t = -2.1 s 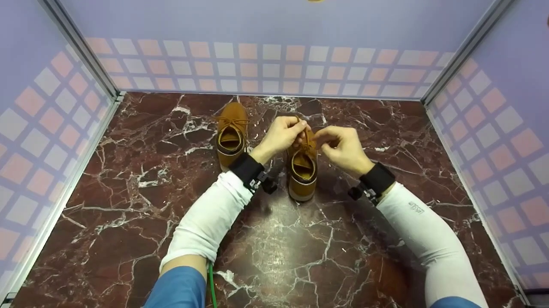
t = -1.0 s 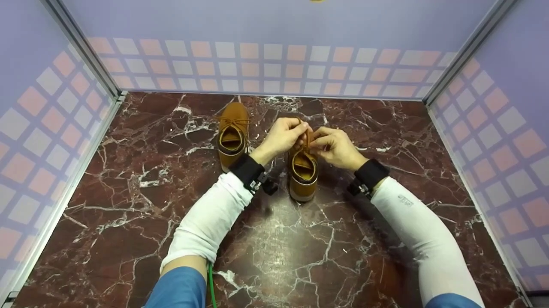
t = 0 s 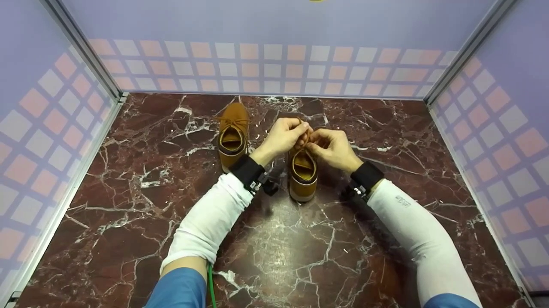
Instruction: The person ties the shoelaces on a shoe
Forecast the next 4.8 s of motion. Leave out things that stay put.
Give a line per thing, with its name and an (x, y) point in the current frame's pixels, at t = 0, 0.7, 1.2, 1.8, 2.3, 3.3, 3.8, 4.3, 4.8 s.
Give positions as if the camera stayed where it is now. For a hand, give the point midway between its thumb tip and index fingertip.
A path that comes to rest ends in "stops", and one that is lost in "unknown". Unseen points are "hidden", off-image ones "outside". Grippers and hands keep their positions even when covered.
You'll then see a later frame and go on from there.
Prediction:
left hand: (307, 126) (307, 127) (310, 129) (271, 102) (266, 106) (259, 134) (266, 143) (286, 138) (286, 156)
right hand: (305, 142) (322, 126) (347, 106) (353, 98) (370, 94) (357, 131) (348, 140) (331, 137) (318, 158)

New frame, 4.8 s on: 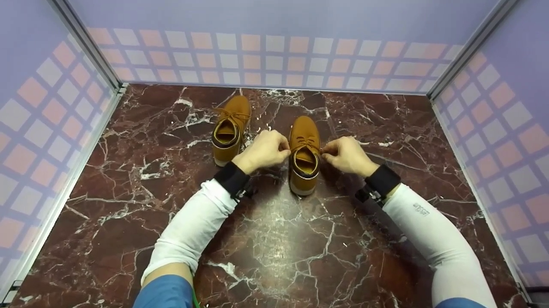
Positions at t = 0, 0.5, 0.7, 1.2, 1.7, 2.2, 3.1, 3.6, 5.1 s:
left hand: (286, 149) (292, 146) (295, 142) (300, 134) (302, 130) stops
right hand: (319, 152) (319, 155) (318, 156) (318, 156) (318, 156) (318, 156) (339, 131) (347, 94) (271, 96)

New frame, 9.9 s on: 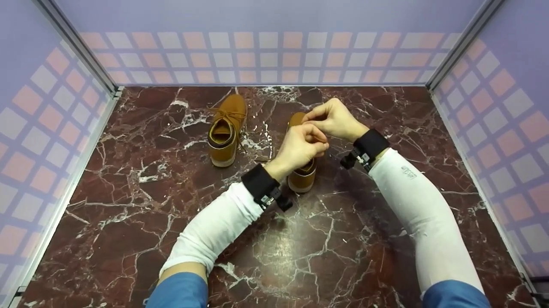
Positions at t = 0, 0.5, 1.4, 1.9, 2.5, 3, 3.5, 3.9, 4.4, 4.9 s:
brown shoelace: (306, 129) (306, 132) (306, 141) (304, 142) (304, 140) (306, 138) stops
left hand: (323, 140) (320, 144) (305, 132) (301, 125) (299, 128) (301, 130) (302, 129) (301, 128) (302, 131) (301, 133)
right hand: (302, 121) (303, 123) (304, 124) (304, 137) (305, 143) (304, 135) (301, 132) (302, 132) (304, 129) (305, 126)

